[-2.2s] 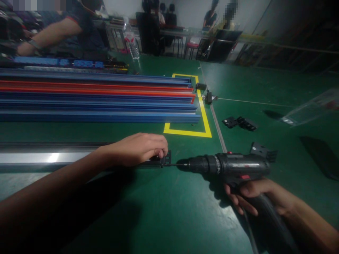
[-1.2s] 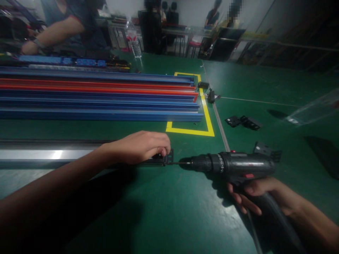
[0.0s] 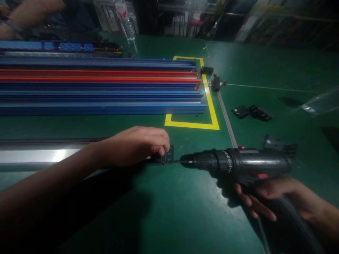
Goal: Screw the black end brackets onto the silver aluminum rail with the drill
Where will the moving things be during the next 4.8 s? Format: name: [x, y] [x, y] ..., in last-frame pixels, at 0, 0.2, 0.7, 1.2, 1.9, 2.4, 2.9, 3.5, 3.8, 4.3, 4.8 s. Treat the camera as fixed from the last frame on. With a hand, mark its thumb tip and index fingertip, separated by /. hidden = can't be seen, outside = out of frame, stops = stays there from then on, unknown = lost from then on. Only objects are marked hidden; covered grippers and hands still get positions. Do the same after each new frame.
right hand: [262, 193]/[238, 190] [261, 193]/[239, 190] [262, 193]/[237, 190] [264, 197]/[241, 194] [265, 199]/[245, 196] stops

